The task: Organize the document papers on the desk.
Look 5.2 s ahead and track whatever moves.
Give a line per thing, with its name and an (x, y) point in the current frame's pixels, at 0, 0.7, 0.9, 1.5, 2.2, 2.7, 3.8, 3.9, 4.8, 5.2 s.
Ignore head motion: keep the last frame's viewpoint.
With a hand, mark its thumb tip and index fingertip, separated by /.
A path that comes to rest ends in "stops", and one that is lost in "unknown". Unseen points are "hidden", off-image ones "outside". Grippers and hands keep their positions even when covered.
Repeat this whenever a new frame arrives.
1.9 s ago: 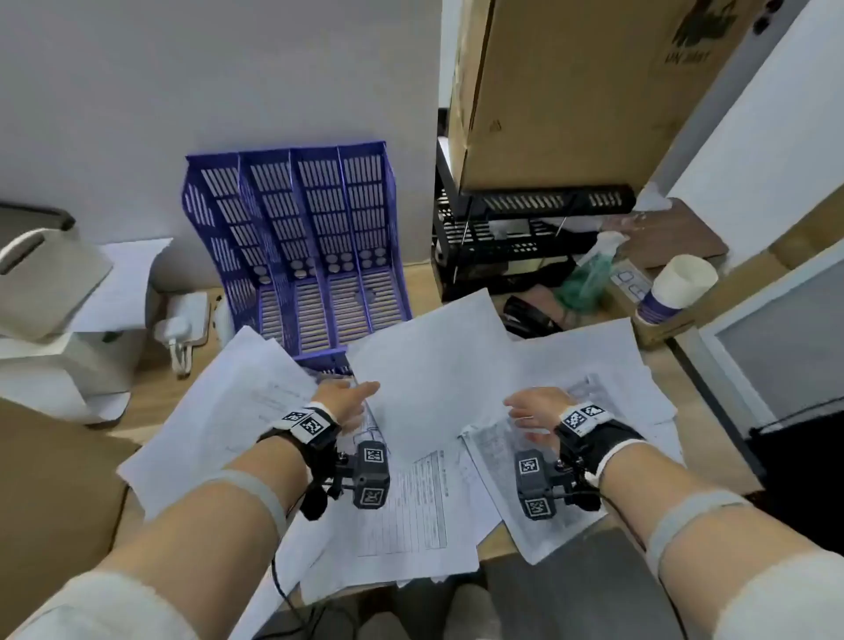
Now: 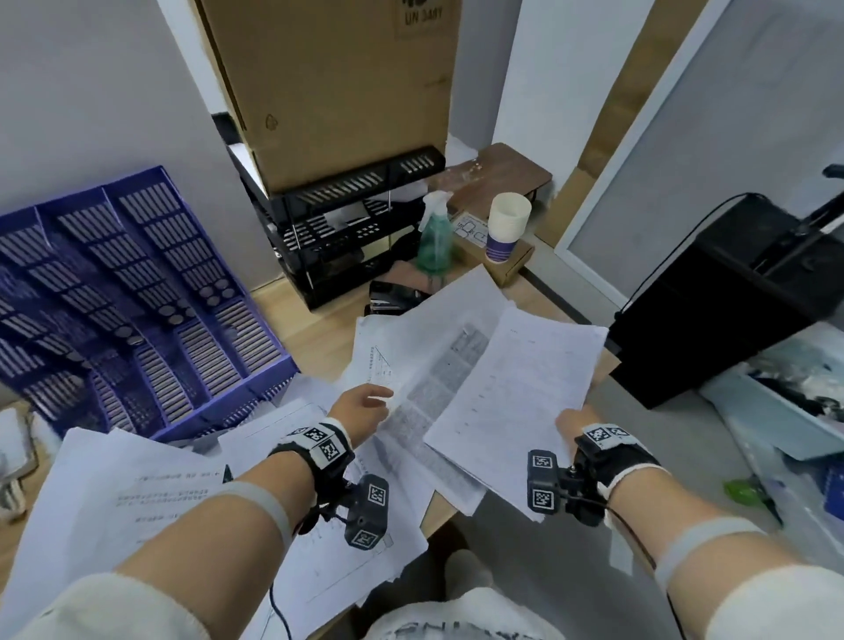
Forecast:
sheet with a table and blue boxes: hidden hidden hidden hidden (324, 489) (324, 489) (324, 489) (324, 489) (298, 504) (312, 497)
sheet with a few lines of text: (429, 323) (429, 323) (429, 323) (465, 311) (488, 221) (525, 393) (393, 380) (404, 365) (421, 424) (293, 476)
faintly printed form sheet: (518, 402) (504, 433) (539, 407) (532, 410) (506, 388) (519, 345) stops
sheet with a gray printed band: (435, 389) (491, 369) (501, 358) (468, 377) (445, 358) (464, 331) stops
left hand: (385, 412)/(394, 398) (449, 408)/(473, 395) (465, 398)/(484, 384) (429, 333)/(406, 309) (424, 264)/(429, 268) (465, 428)/(489, 426) (367, 393)/(355, 396) (340, 422)/(330, 423) (257, 517)/(257, 518) (269, 473)/(264, 470)
right hand: (564, 422)/(568, 423) (529, 419)/(546, 428) (549, 407)/(567, 416) (579, 409)/(576, 402) (556, 382)/(551, 377) (591, 358)/(566, 389) (430, 375)/(430, 376) (448, 361)/(445, 364) (462, 409)/(468, 410) (343, 441)/(335, 435)

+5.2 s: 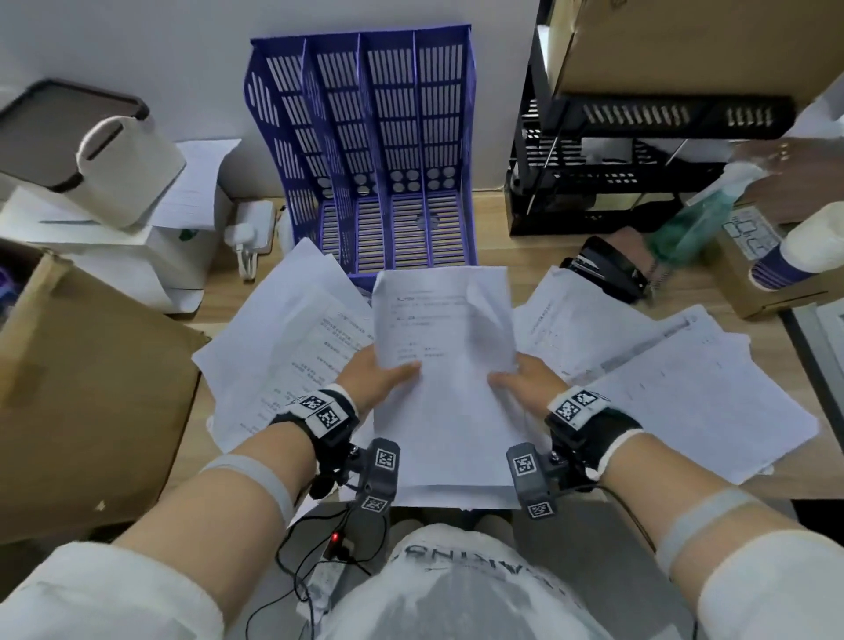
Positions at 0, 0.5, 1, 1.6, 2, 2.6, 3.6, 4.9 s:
sheet with a table and blue boxes: (436, 399) (452, 402) (451, 406) (454, 408) (451, 404) (417, 417) (602, 379) (641, 357)
sheet with a few lines of text: (446, 376) (357, 407) (360, 402) (365, 401) (365, 401) (321, 398) (402, 376) (357, 393)
blank white sheet: hidden hidden hidden hidden hidden hidden (487, 357) (473, 369)
left hand: (423, 359)/(416, 353) (315, 393)/(310, 394) (319, 384)/(316, 384) (324, 384)/(320, 385) (316, 381)/(312, 384) (265, 392)/(261, 398) (343, 367)/(351, 373) (297, 381)/(292, 387)
right hand: (492, 372)/(486, 362) (480, 342)/(476, 335) (469, 346)/(451, 341) (480, 316)/(473, 319) (471, 366)/(488, 355) (469, 365)/(477, 378) (704, 389)/(687, 388) (533, 410)/(532, 408)

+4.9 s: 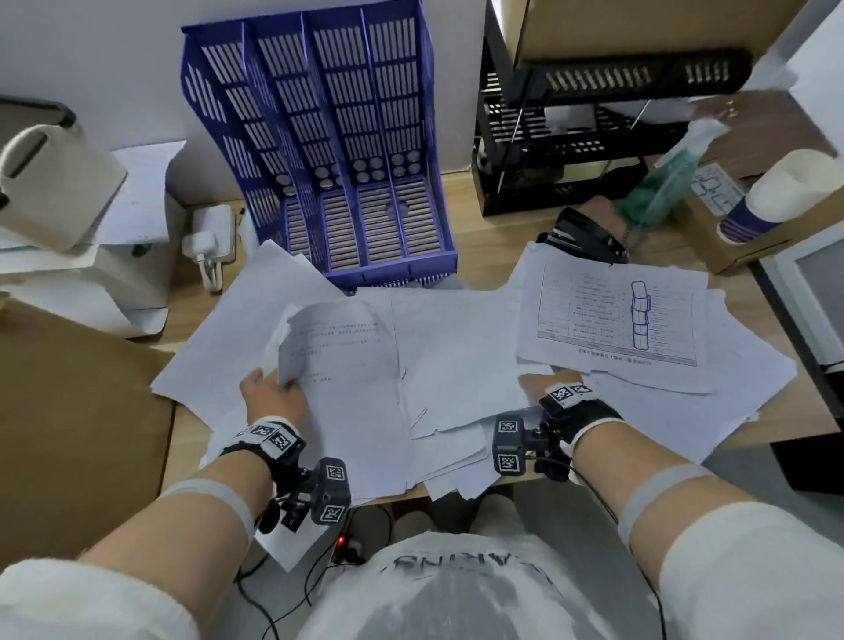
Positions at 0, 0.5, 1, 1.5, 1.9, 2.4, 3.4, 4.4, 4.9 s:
sheet with a table and blue boxes: (615, 317) (615, 317) (723, 296) (513, 329) (499, 338) (569, 308) outside outside outside
sheet with a few lines of text: (346, 396) (367, 378) (385, 372) (350, 377) (341, 383) (375, 348) hidden (556, 282) (556, 282)
faintly printed form sheet: (725, 383) (725, 383) (725, 383) (725, 383) (725, 383) (725, 383) (725, 383) (725, 383) (829, 330)
blank white sheet: (462, 356) (507, 343) (516, 345) (516, 345) (481, 408) (529, 379) hidden hidden hidden
left hand: (281, 392)/(276, 398) (305, 367)/(306, 367) (328, 352)/(316, 335) (282, 377)/(294, 382) (280, 379)/(284, 392) (319, 346)/(326, 354) (628, 292)/(602, 234) (608, 356)/(595, 324) (628, 369)/(616, 361)
right hand: (527, 390)/(525, 388) (596, 358)/(605, 362) (636, 317)/(623, 328) (471, 390)/(471, 374) (565, 351)/(610, 351) (645, 312)/(633, 313) (778, 261)/(766, 249) (771, 471)/(763, 474) (758, 465)/(750, 459)

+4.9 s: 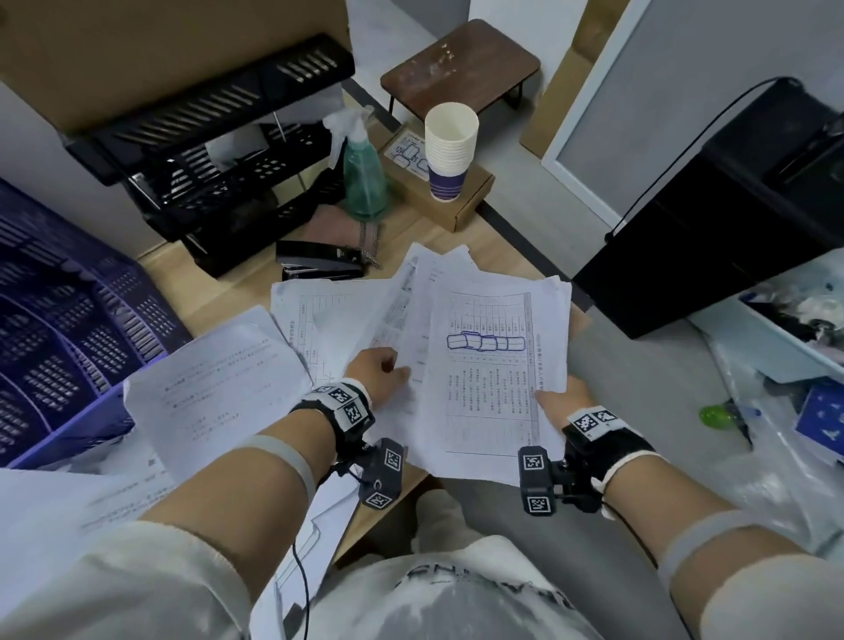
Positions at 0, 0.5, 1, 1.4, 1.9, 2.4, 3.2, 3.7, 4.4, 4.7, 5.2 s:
sheet with a table and blue boxes: (491, 369) (489, 360) (472, 349) (472, 363) (537, 372) (540, 371) (546, 376) (567, 371) (572, 353) (590, 358) (589, 358)
faintly printed form sheet: (411, 343) (374, 342) (274, 372) (282, 339) stops
worksheet with small photos: hidden hidden hidden hidden (441, 319) (436, 330) (435, 339) (444, 307) (462, 342) (479, 368) (483, 380)
sheet with a gray printed band: (396, 303) (394, 319) (392, 335) (419, 299) hidden hidden hidden hidden hidden hidden hidden
left hand: (406, 369)/(386, 373) (327, 357)/(331, 354) (229, 393)/(184, 378) (409, 354)/(383, 329) (418, 333)/(410, 299) (426, 338)/(384, 279) (418, 347)/(384, 292) (403, 295)/(394, 276) (433, 387)/(444, 381) (473, 369)/(448, 362) (500, 399)/(464, 403)
right hand: (540, 394)/(537, 388) (539, 380)/(535, 373) (522, 376)/(515, 366) (509, 394)/(506, 390) (570, 407)/(570, 400) (567, 405)/(568, 396) (575, 410)/(576, 398) (589, 407)/(591, 395) (564, 392)/(569, 380) (574, 406)/(578, 393) (578, 410)/(579, 399)

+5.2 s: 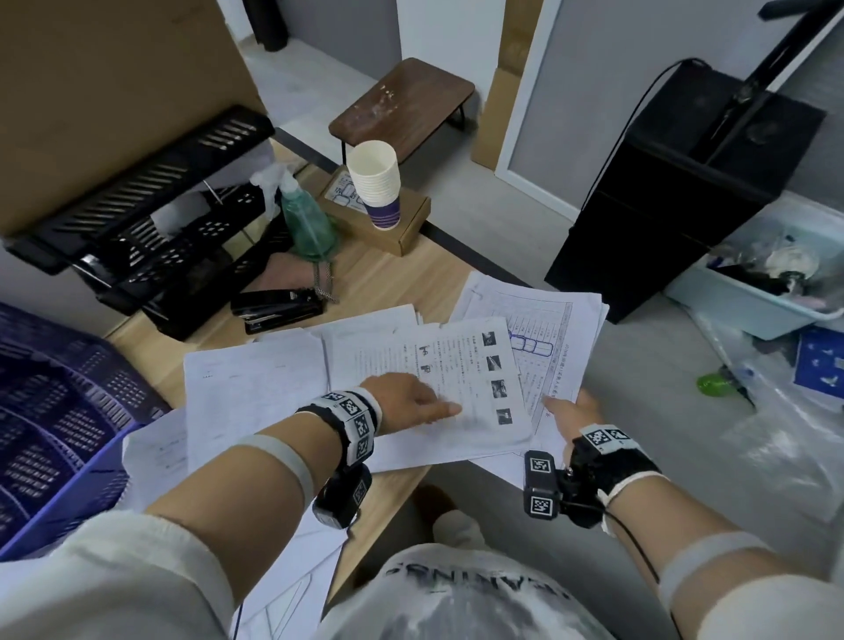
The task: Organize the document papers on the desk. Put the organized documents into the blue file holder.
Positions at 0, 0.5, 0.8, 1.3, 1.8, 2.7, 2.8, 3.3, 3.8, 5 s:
sheet with a table and blue boxes: (547, 350) (549, 363) (551, 368) (552, 371) hidden hidden hidden hidden hidden hidden
worksheet with small photos: (442, 389) (462, 393) (466, 399) (460, 401) (503, 360) (483, 295) (470, 266) (406, 299) (310, 281) outside
left hand: (458, 405)/(431, 416) (417, 380)/(412, 329) (420, 390)/(404, 332) (401, 359)/(403, 351) (443, 348)/(439, 336) (457, 312)/(441, 288) (428, 288)/(416, 270) (375, 309)/(359, 286) (272, 301)/(274, 303) outside
right hand: (546, 402)/(548, 391) (542, 404)/(541, 393) (546, 419)/(547, 407) (554, 421)/(545, 411) (533, 392)/(541, 396) (543, 331)/(538, 320) (526, 307)/(524, 296) (460, 311)/(463, 275) (370, 288)/(391, 265) outside

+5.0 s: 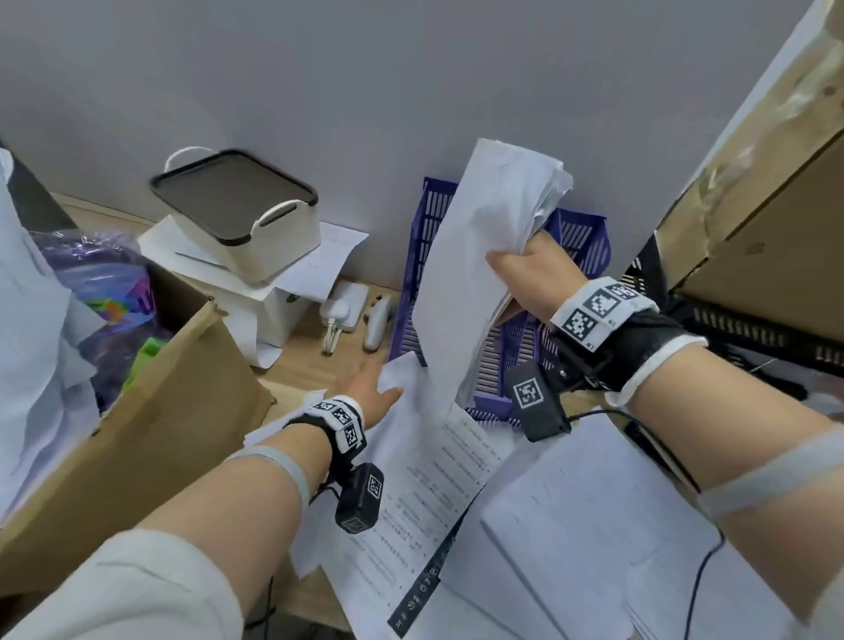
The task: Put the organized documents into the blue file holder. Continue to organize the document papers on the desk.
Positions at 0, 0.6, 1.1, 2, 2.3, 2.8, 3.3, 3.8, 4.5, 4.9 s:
sheet with a few lines of text: hidden hidden hidden hidden hidden (559, 541) (502, 510) (490, 454) hidden hidden
faintly printed form sheet: (593, 528) (593, 528) (593, 528) (659, 555) (693, 573) (764, 597) (693, 595) (679, 595) (597, 537) (636, 554)
worksheet with small photos: (481, 264) (443, 246) (415, 278) (420, 288) stops
sheet with a fine printed grid: (739, 594) (739, 594) (739, 594) (739, 594) (739, 594) (739, 594) (739, 594) (739, 594) (717, 582) (584, 568)
left hand: (402, 388)/(384, 352) (423, 416)/(418, 390) (383, 435)/(368, 416) (510, 516)/(486, 483) (522, 545)/(505, 515) (537, 564)/(531, 542) (455, 520)/(457, 506) (554, 523)/(526, 509) (486, 513)/(479, 507) (563, 510)/(548, 528)
right hand: (491, 252)/(489, 239) (443, 256)/(446, 259) (399, 351)/(420, 321) (629, 544)/(652, 515) (646, 590)/(655, 595) (725, 622)/(709, 594) (689, 621)/(666, 596) (662, 597)/(652, 584) outside/(699, 614) (616, 613)/(609, 570)

